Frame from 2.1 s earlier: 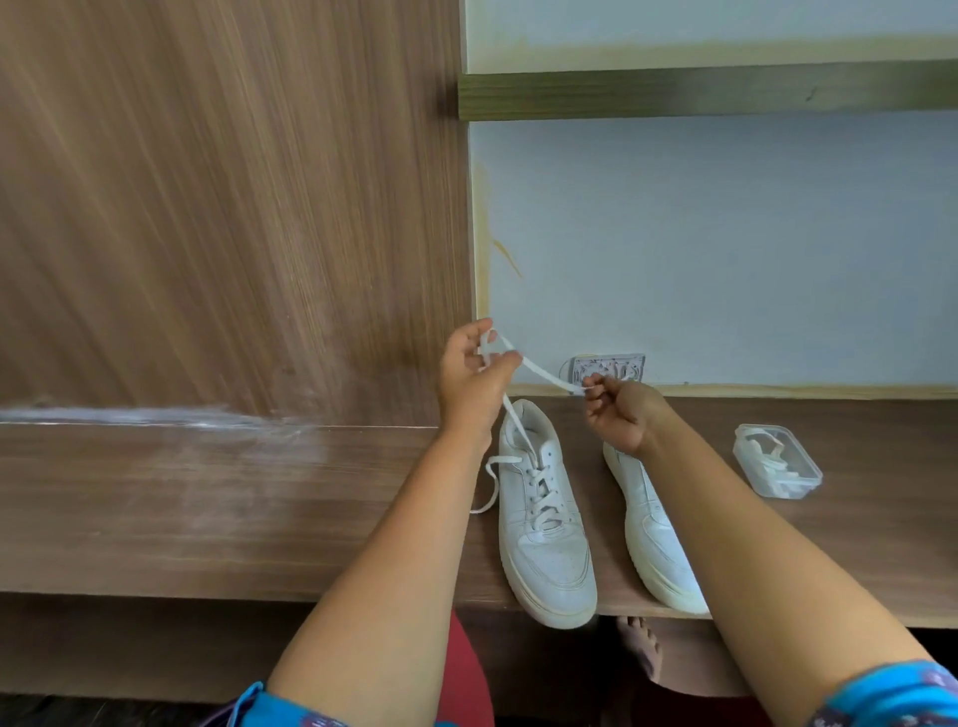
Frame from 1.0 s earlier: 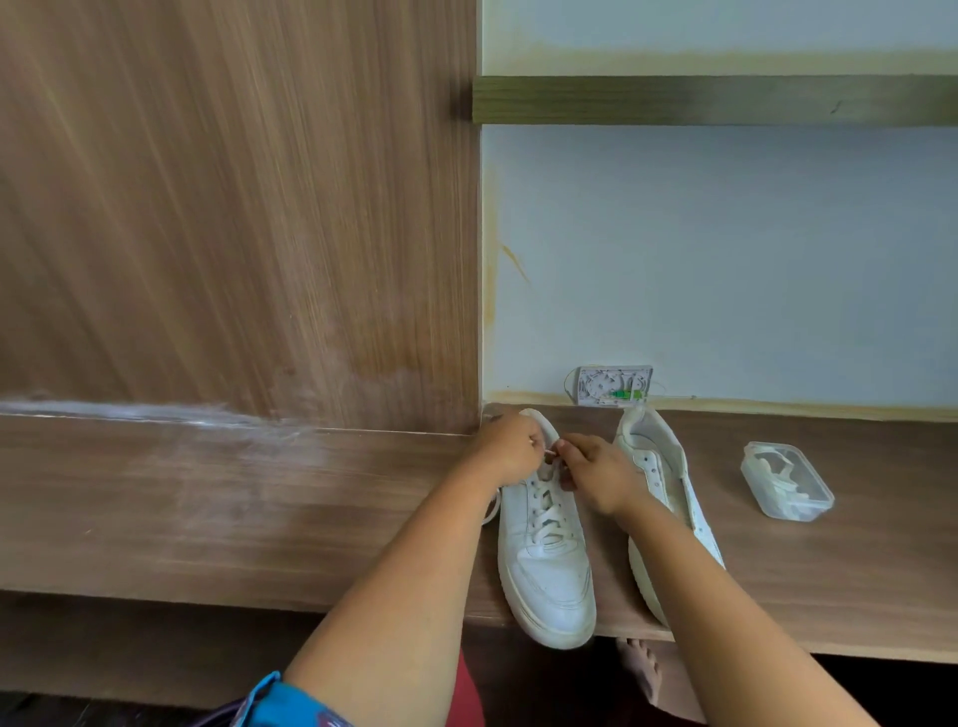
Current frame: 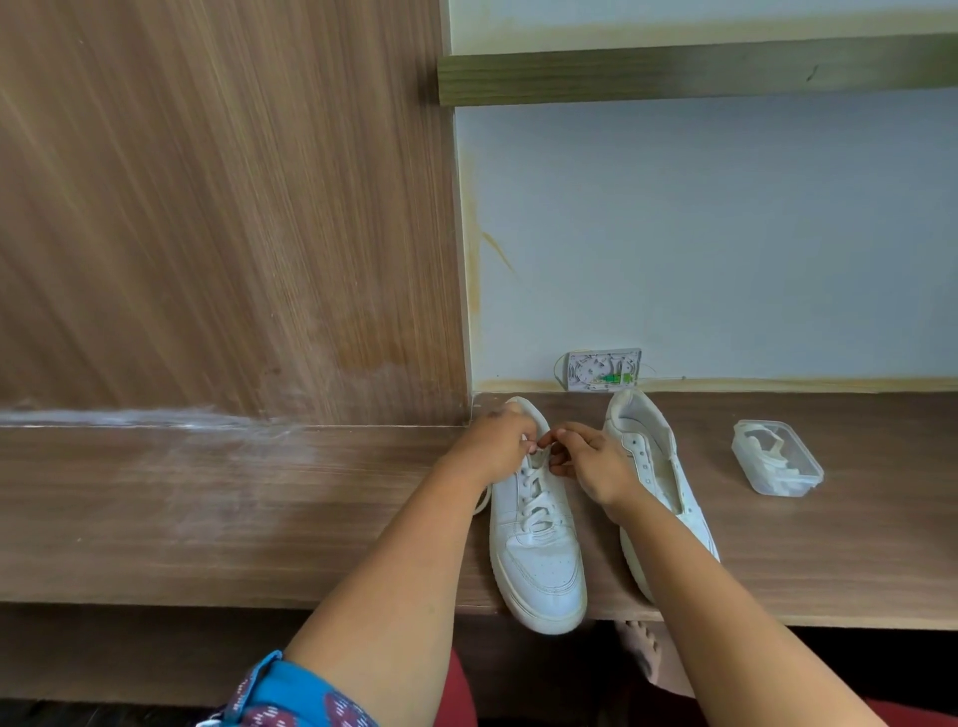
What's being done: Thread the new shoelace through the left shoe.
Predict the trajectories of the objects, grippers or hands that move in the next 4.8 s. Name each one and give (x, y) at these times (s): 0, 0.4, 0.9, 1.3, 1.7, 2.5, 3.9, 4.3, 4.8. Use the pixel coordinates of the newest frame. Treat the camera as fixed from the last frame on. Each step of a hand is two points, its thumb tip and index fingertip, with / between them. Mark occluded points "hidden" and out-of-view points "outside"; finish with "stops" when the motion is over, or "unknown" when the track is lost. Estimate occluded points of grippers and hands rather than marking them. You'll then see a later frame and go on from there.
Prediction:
white shoelace: (533, 487) (535, 488) (534, 489) (540, 485) (560, 459) (541, 480) (542, 487) (547, 481) (550, 473)
white laced sneaker: (536, 522) (537, 523) (539, 522) (537, 521) (538, 520) (535, 519) (534, 518) (551, 516) (556, 517)
left hand: (528, 439)/(528, 449) (530, 442)/(531, 452) (535, 453)/(540, 459) (532, 447)/(525, 464) (541, 448)/(538, 466) (539, 446)/(525, 466) (535, 454)/(520, 456) (523, 459)/(512, 462) (523, 435)/(514, 455)
right hand: (561, 433)/(540, 449) (563, 440)/(553, 424) (551, 457)/(559, 436) (606, 418)/(593, 423) (682, 409)/(688, 421) (583, 442)/(582, 459) (558, 460)/(575, 476) (574, 438)/(576, 454) (597, 437)/(607, 466)

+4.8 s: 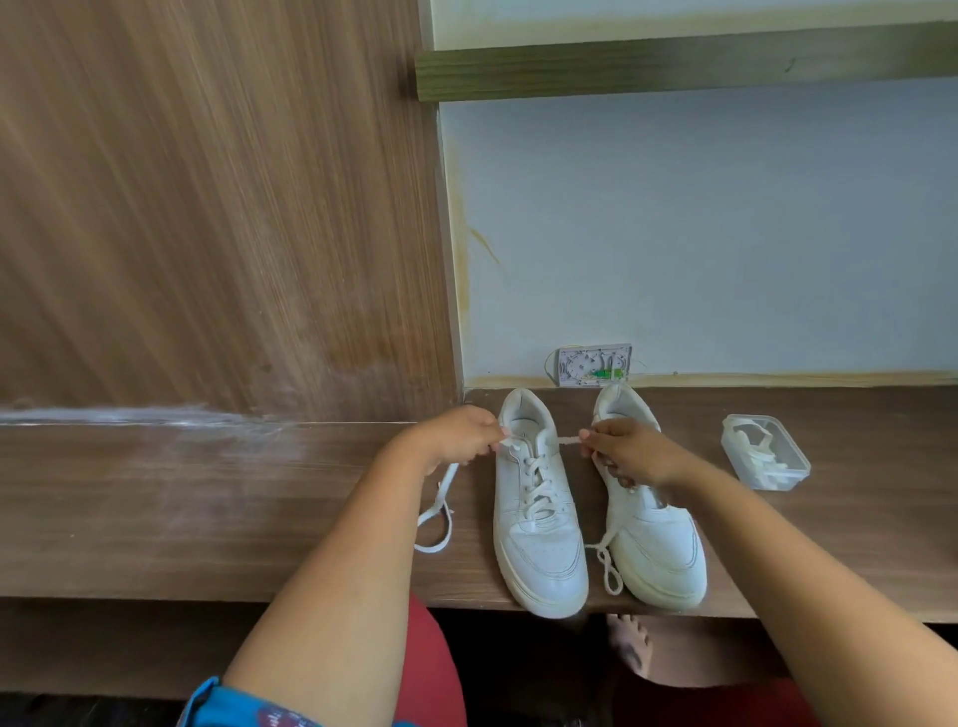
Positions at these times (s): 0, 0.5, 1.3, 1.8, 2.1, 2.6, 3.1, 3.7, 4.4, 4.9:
white shoelace: (534, 468) (549, 489) (542, 480) (540, 482) (539, 487) (543, 488) (533, 476) (534, 477) (534, 476) (545, 490)
left hand: (508, 430)/(498, 450) (526, 418)/(524, 445) (538, 414)/(536, 415) (543, 419)/(539, 423) (542, 412)/(543, 422) (541, 414)/(544, 432) (505, 431)/(503, 451) (524, 459)/(501, 462) (495, 491)/(496, 508) (533, 456)/(528, 470)
right hand: (581, 432)/(590, 460) (535, 443)/(528, 459) (554, 400)/(547, 398) (565, 415)/(557, 416) (536, 431)/(545, 412) (615, 477)/(621, 500) (564, 444)/(556, 441) (543, 455)/(556, 456) (560, 449)/(566, 473) (538, 448)/(541, 468)

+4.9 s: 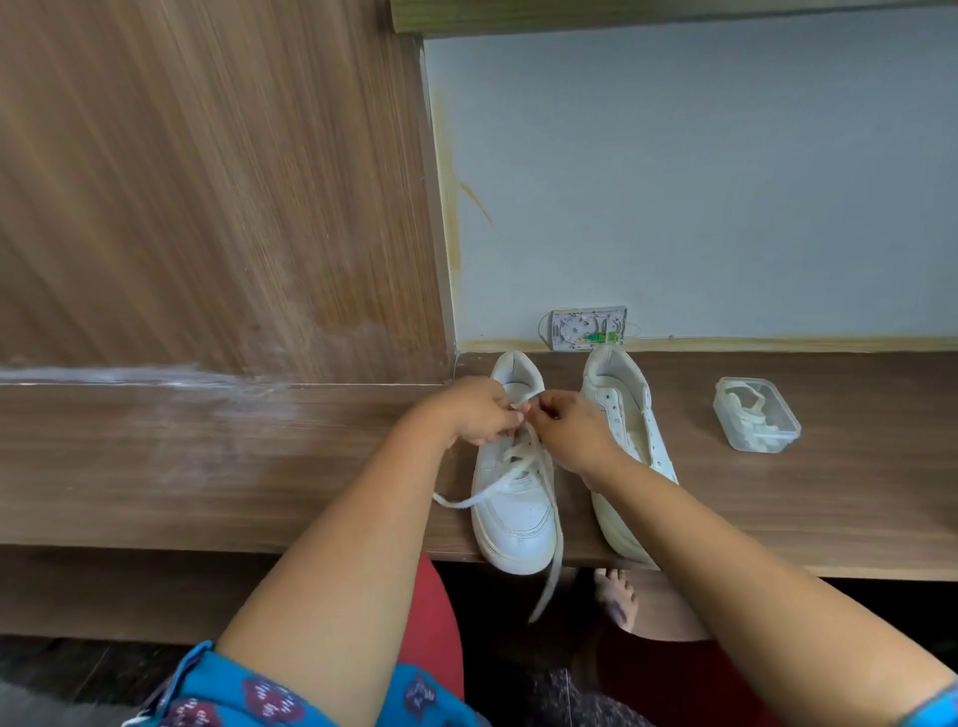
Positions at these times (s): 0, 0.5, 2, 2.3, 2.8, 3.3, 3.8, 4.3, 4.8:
white shoelace: (528, 448) (522, 446) (515, 451) (515, 448) (519, 424) (520, 436) (521, 428) stops
left hand: (517, 414)/(512, 427) (512, 403)/(519, 407) (533, 394)/(532, 402) (518, 402)/(516, 400) (423, 364)/(413, 372) (508, 424)/(514, 402) (511, 409)/(512, 402) stops
right hand: (523, 407)/(525, 427) (529, 395)/(517, 404) (517, 419)/(533, 418) (545, 427)/(567, 442) (566, 465)/(579, 463) (531, 429)/(543, 433) (563, 377)/(560, 389) (575, 494)/(589, 520) (556, 385)/(547, 393)

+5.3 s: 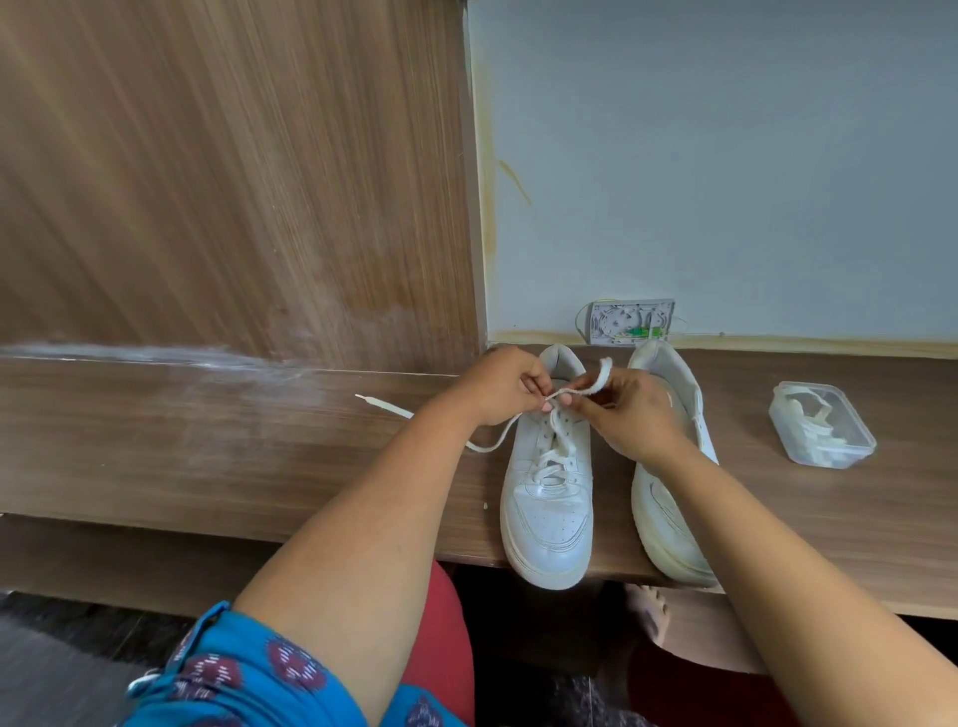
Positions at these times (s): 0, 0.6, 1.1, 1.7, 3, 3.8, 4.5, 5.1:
white shoelace: (555, 429) (555, 429) (554, 431) (552, 430) (553, 412) (550, 438) (549, 423) (532, 415)
left hand: (545, 407)/(549, 395) (545, 405)/(552, 397) (542, 403)/(548, 398) (543, 401)/(547, 397) (548, 404)/(548, 402) (550, 406)/(550, 403) (534, 366)/(541, 367) (505, 315)/(511, 287)
right hand: (560, 396)/(565, 391) (577, 390)/(579, 390) (573, 397)/(572, 398) (569, 399)/(569, 399) (549, 421)/(551, 431) (572, 433)/(586, 439) (598, 382)/(587, 351) (526, 485)/(523, 509)

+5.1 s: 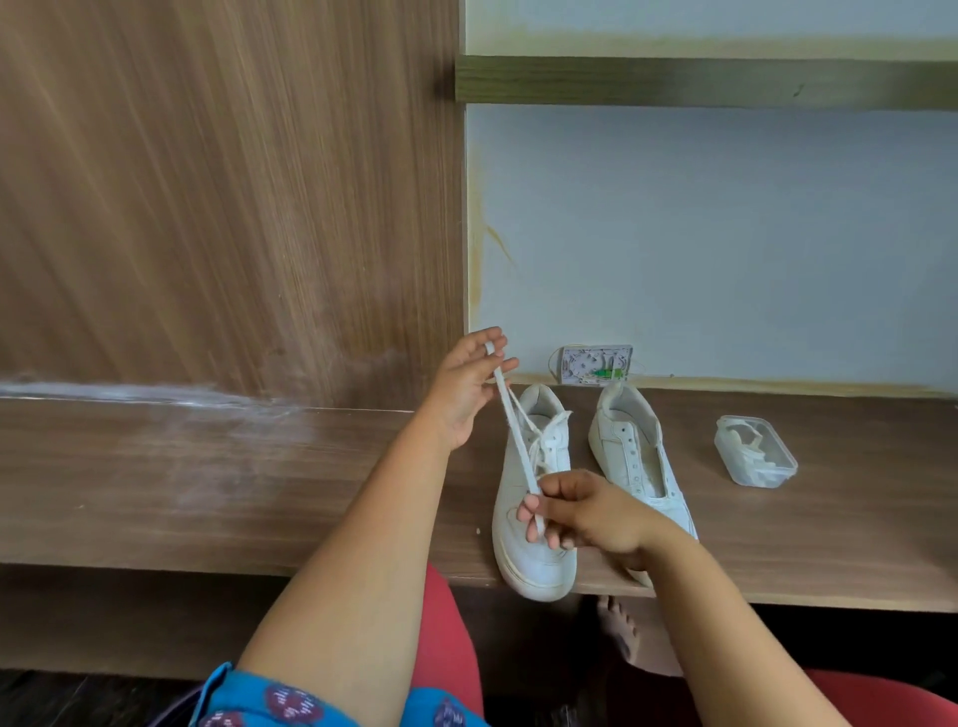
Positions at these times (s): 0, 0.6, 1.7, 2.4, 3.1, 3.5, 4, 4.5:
white shoelace: (528, 442) (537, 441) (541, 451) (542, 451) (541, 445) (543, 432) (543, 447) (546, 458)
left hand: (503, 358)/(508, 334) (509, 380)/(508, 328) (531, 429)/(532, 431) (531, 431)/(534, 433) (533, 434)/(534, 434) (533, 435)/(534, 435) (534, 435)/(536, 435) (530, 441)/(510, 443)
right hand: (525, 504)/(523, 525) (599, 371)/(601, 359) (547, 431)/(557, 437) (543, 430)/(560, 420) (549, 437)/(554, 443) (532, 453)/(546, 454) (523, 524)/(539, 524) (586, 582)/(608, 578)

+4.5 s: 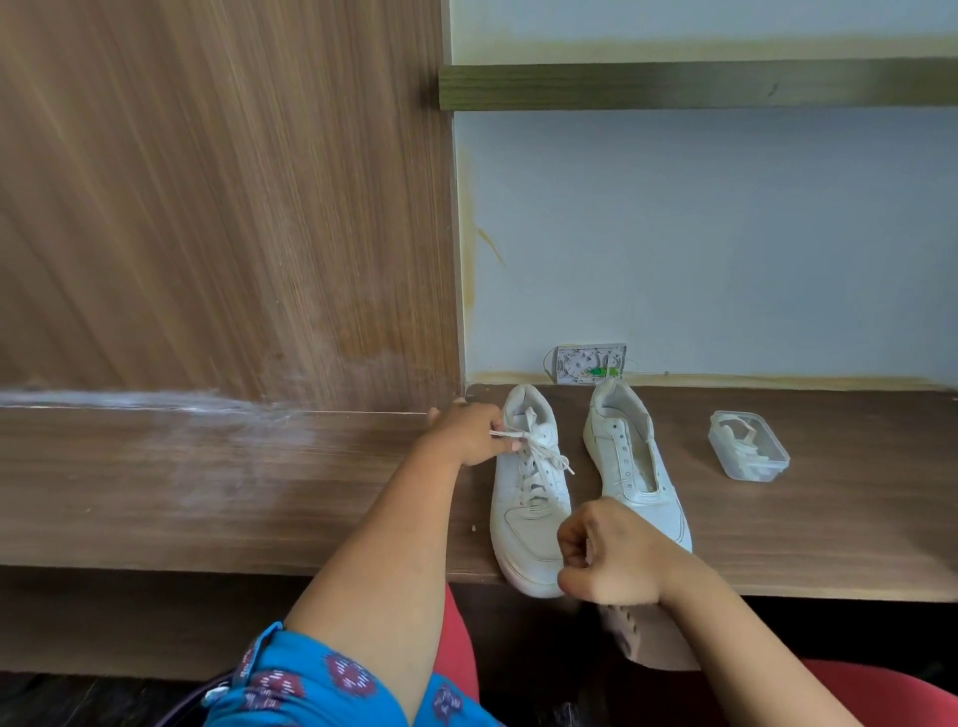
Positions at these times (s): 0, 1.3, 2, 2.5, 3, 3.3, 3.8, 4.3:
left hand: (521, 438)/(503, 441) (523, 437)/(525, 434) (516, 434)/(521, 432) (519, 442)/(521, 433) (520, 445)/(521, 435) (517, 443)/(522, 434) (513, 441)/(518, 424) (503, 428)/(514, 423)
right hand: (573, 573)/(595, 570) (537, 448)/(540, 449) (530, 443)/(524, 440) (519, 441)/(527, 430) (562, 382)/(552, 386) (556, 365)/(556, 369) (533, 448)/(548, 449) (559, 447)/(564, 455)

